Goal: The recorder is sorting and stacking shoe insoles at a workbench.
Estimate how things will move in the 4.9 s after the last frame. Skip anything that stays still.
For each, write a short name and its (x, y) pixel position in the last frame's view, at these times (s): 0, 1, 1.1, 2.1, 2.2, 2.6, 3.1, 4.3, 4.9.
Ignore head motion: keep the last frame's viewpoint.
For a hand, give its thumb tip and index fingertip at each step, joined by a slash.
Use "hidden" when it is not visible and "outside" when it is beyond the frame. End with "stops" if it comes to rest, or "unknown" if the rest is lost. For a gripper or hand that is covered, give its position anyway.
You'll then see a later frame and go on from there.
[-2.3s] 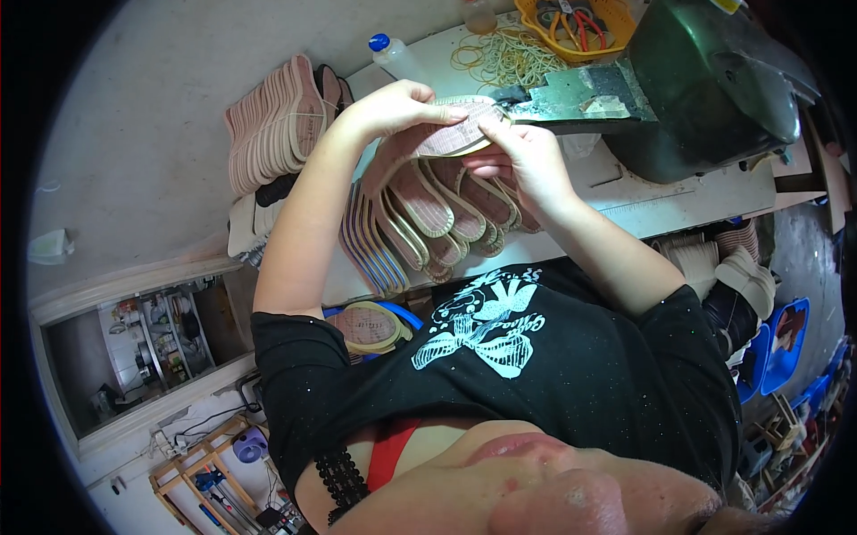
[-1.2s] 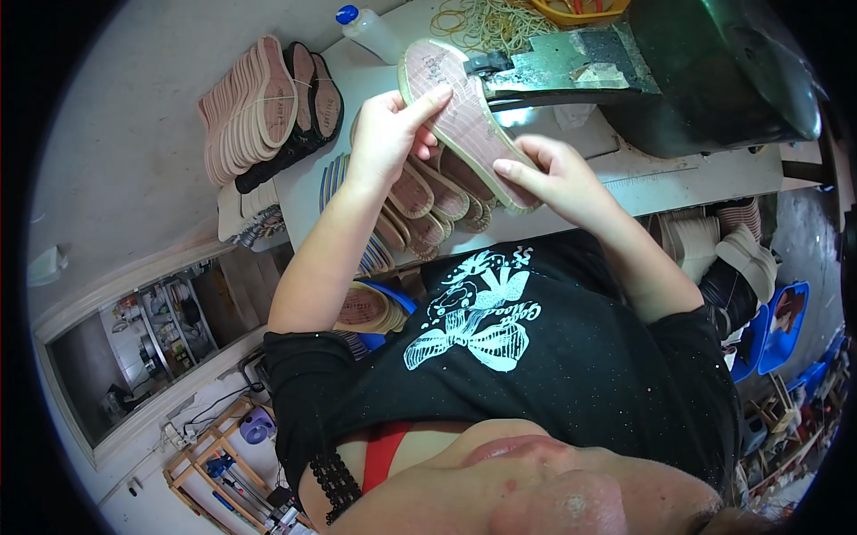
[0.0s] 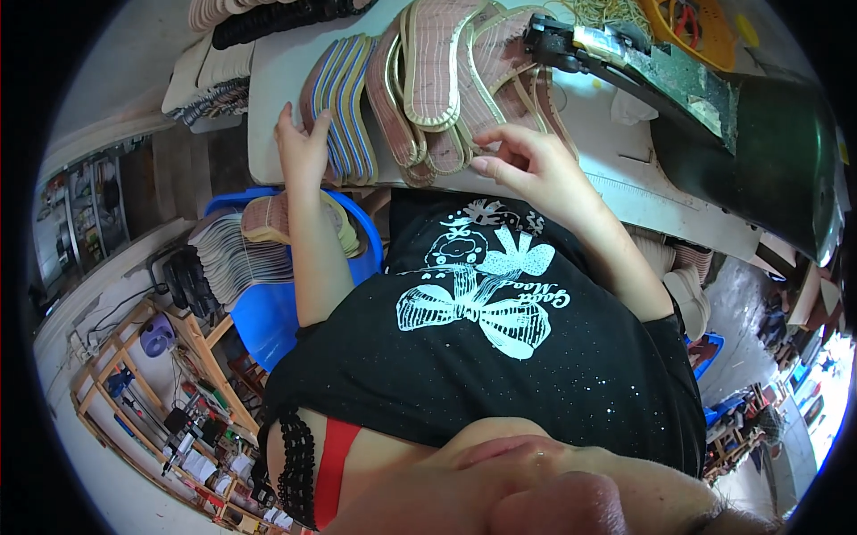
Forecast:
pink insole with tan edging: hidden (514, 157) (519, 159) (533, 61) (540, 68) (561, 68) (573, 45) (534, 17) (502, 27)
left hand: (325, 111)/(285, 107) (528, 97)/(531, 63) (535, 102)/(539, 68) (570, 46)/(510, 2) (554, 27)/(522, 3) (568, 2)/outside outside (569, 16)/(535, 6) (564, 19)/(531, 19)
right hand: (481, 169)/(481, 149) (562, 158)/(513, 132) (556, 160)/(516, 129) (558, 104)/(546, 107) (567, 91)/(554, 93) (599, 81)/(577, 73) (581, 104)/(552, 108) (597, 40)/(553, 41) (606, 34)/(562, 32)

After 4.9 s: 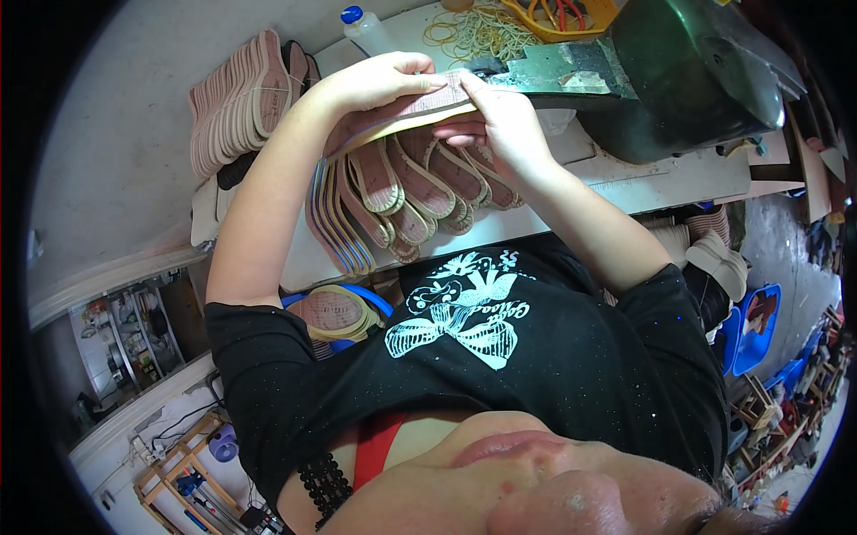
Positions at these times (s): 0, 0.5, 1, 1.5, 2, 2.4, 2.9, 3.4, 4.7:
pink insole with tan edging: (402, 115) (398, 145) (475, 156) (470, 132) (449, 108) (448, 98) (432, 84) (397, 105) (463, 122)
left hand: (443, 83)/(424, 96) (448, 88)/(434, 105) (458, 88)/(441, 127) (438, 58)/(401, 85) (457, 84)/(451, 77) (447, 84)/(458, 40) (443, 78)/(421, 71) (433, 84)/(405, 86) (445, 98)/(431, 123)
right hand: (467, 78)/(445, 94) (460, 88)/(445, 98) (475, 118)/(465, 131) (489, 125)/(479, 136) (459, 132)/(450, 138) (454, 119)/(444, 128) (459, 104)/(441, 110) (467, 92)/(446, 102) (474, 149)/(475, 156)

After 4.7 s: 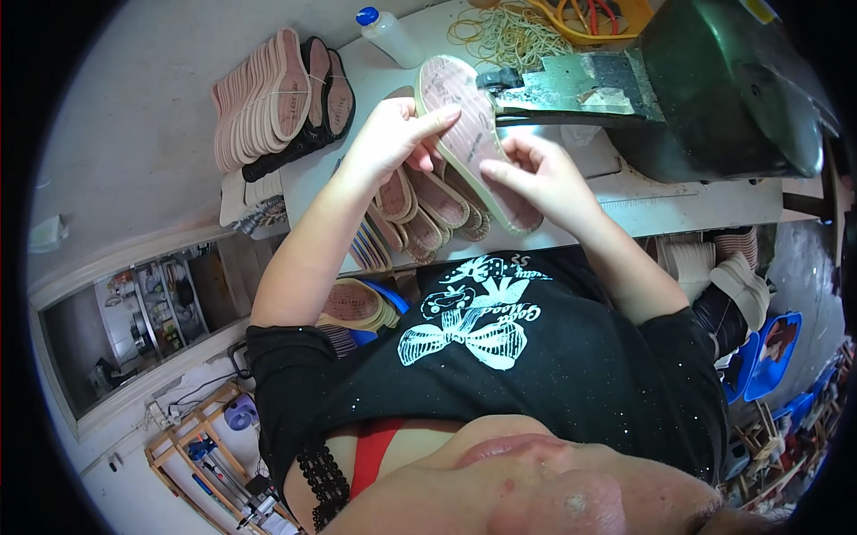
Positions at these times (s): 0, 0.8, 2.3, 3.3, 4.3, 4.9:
pink insole with tan edging: (473, 140) (380, 162) (377, 179) stops
pink insole with tan edging: hidden hidden (416, 175) (448, 172) (478, 108) (458, 93)
left hand: (457, 111)/(446, 134) (318, 172)/(322, 171) (433, 179)/(390, 127) (415, 129)/(417, 106) (447, 47)/(453, 60) (462, 89)/(463, 67)
right hand: (487, 165)/(490, 170) (409, 212)/(415, 183) (457, 203)/(451, 202) (461, 166)/(466, 176) (494, 146)/(478, 159) (478, 106)/(462, 123)

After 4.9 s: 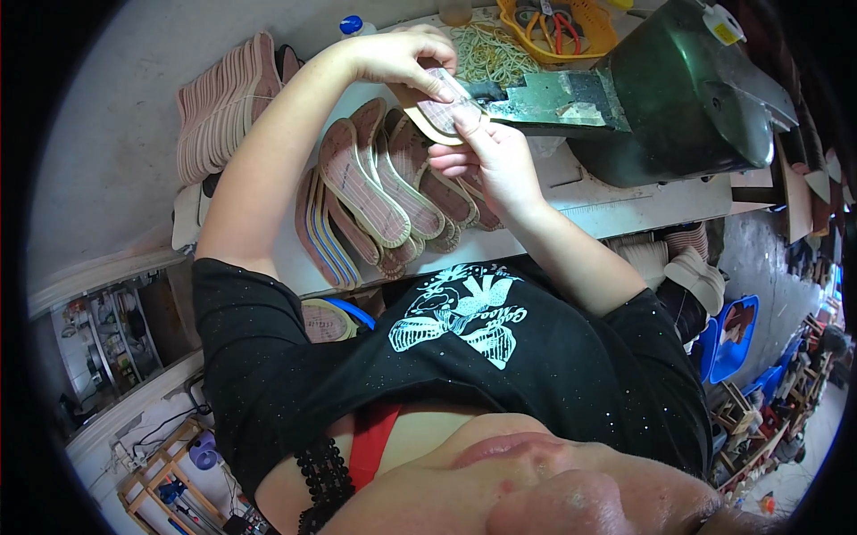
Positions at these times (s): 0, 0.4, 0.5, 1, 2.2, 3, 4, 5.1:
pink insole with tan edging: (439, 104) (414, 111) (408, 114) (391, 127) (471, 170) (450, 131) (428, 112) (386, 144)
left hand: (442, 101)/(441, 80) (445, 106)/(418, 95) (446, 108)/(418, 100) (442, 110)/(418, 115) (461, 104)/(443, 150) (457, 108)/(443, 95) (433, 111)/(418, 89) (427, 126)/(393, 130)
right hand: (462, 116)/(443, 134) (467, 119)/(445, 130) (469, 118)/(446, 130) (477, 108)/(451, 124) (484, 182)/(475, 183) (458, 164)/(450, 151) (463, 130)/(443, 135) (466, 112)/(448, 128)

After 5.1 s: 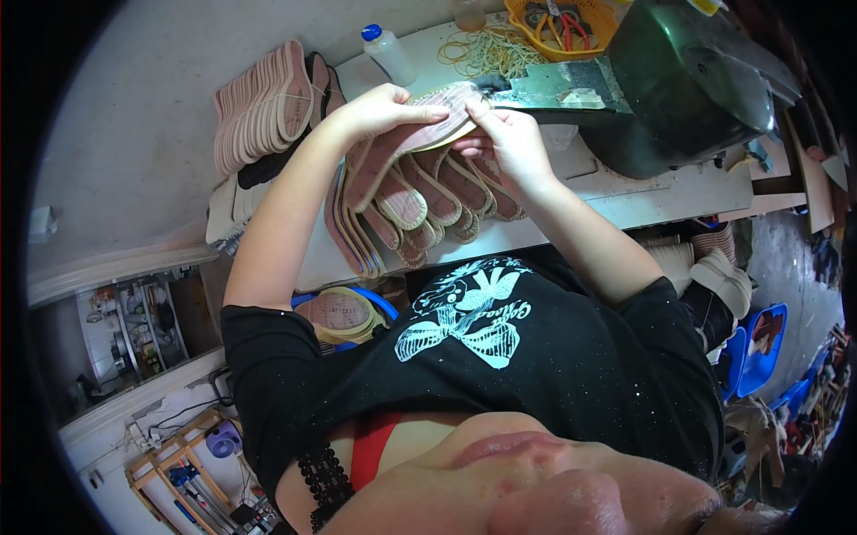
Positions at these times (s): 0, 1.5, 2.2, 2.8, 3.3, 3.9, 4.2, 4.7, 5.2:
pink insole with tan edging: (404, 136) (465, 123) (373, 213) (359, 227) (366, 222) (372, 196) (359, 210) (359, 216) (359, 224)
pink insole with tan edging: hidden hidden hidden hidden hidden hidden hidden (327, 214) (427, 223)
left hand: (441, 119)/(413, 126) (450, 74)/(441, 104) (328, 178)/(409, 174) (355, 236)/(400, 188) (362, 222)/(392, 207) (365, 223)/(324, 226) (338, 233)/(309, 246) (340, 237)/(310, 231) (383, 196)/(394, 166)
right hand: (475, 103)/(460, 120) (489, 154)/(494, 173) (442, 228)/(457, 208) (423, 220)/(421, 214) (428, 236)/(424, 206) (395, 228)/(398, 162) (378, 249)/(381, 178) (393, 248)/(378, 202) (459, 201)/(432, 193)

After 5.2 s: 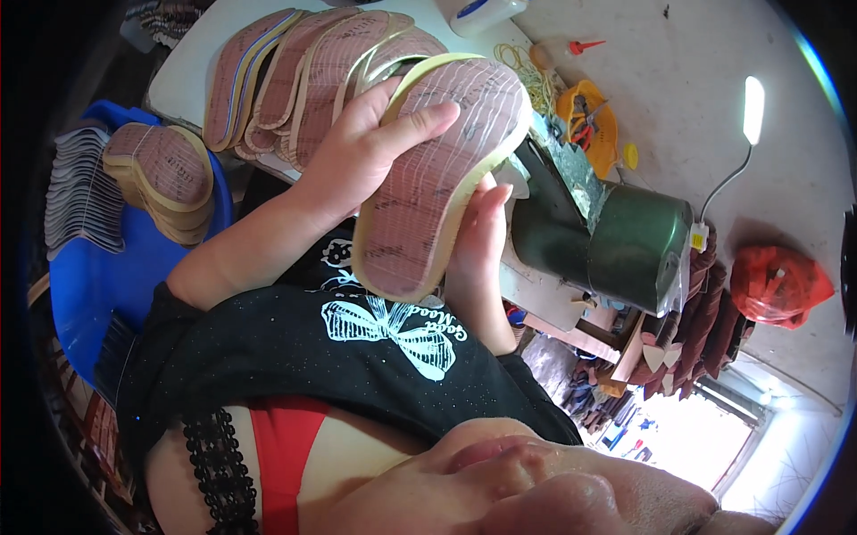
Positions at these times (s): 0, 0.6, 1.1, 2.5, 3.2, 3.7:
pink insole with tan edging: (431, 171) (454, 162) (465, 182) (512, 119) (517, 99) (477, 79)
left hand: (453, 111)/(459, 92) (478, 161)/(478, 104) (518, 178)/(513, 121) (534, 68)/(507, 71) (536, 104)/(518, 83) (518, 101)/(484, 75)
right hand: (496, 191)/(448, 147) (462, 190)/(452, 191) (477, 203)/(470, 189) (511, 160)/(484, 149) (539, 125)/(502, 106) (541, 130)/(507, 114)

